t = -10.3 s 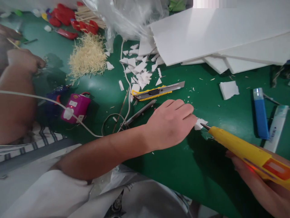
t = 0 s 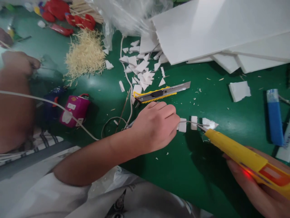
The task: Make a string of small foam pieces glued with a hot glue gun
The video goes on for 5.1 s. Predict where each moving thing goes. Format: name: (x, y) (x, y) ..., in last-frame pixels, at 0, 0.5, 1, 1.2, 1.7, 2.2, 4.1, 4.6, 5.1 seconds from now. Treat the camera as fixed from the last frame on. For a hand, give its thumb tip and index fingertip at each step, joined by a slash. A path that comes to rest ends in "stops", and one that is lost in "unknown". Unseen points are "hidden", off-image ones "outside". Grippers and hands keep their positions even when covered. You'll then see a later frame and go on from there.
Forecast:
left hand: (174, 122)/(172, 127) (178, 122)/(174, 124) (176, 121)/(174, 127) (179, 122)/(177, 127) (183, 124)/(182, 129) (182, 124)/(182, 128) (182, 125)/(180, 129) (183, 127)/(181, 133) (179, 125)/(180, 129)

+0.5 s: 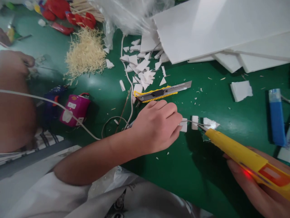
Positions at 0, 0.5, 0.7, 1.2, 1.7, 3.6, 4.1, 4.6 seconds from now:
left hand: (179, 122)/(175, 124) (177, 121)/(175, 127) (180, 122)/(178, 127) (184, 124)/(183, 129) (183, 124)/(183, 128) (183, 124)/(181, 129) (184, 127)/(182, 132) (180, 124)/(181, 129)

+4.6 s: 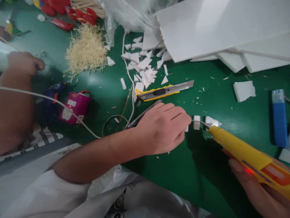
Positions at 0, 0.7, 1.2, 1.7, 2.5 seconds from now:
left hand: (182, 124)/(183, 128) (191, 119)/(186, 123) (192, 120)/(187, 125) stops

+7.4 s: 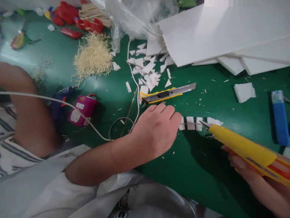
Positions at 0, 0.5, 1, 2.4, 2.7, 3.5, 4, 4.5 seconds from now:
yellow hot glue gun: (251, 151) (251, 153) hidden hidden (245, 162) (243, 160) (245, 160) (245, 159)
left hand: (173, 123)/(172, 124) (184, 131)/(176, 120) (190, 127)/(186, 120) (184, 121)/(182, 125) stops

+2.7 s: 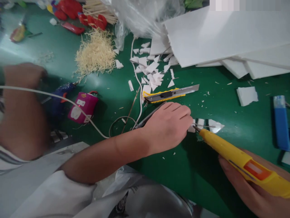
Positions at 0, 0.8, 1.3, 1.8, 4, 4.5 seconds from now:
left hand: (186, 123)/(184, 126) (187, 123)/(185, 127) (187, 123)/(184, 127) (187, 123)/(184, 128) (189, 123)/(200, 112) (188, 123)/(200, 112)
right hand: (223, 159)/(226, 169) (218, 156)/(233, 176) (221, 158)/(229, 173) (228, 161)/(222, 164) (218, 160)/(220, 162) (220, 157)/(219, 161)

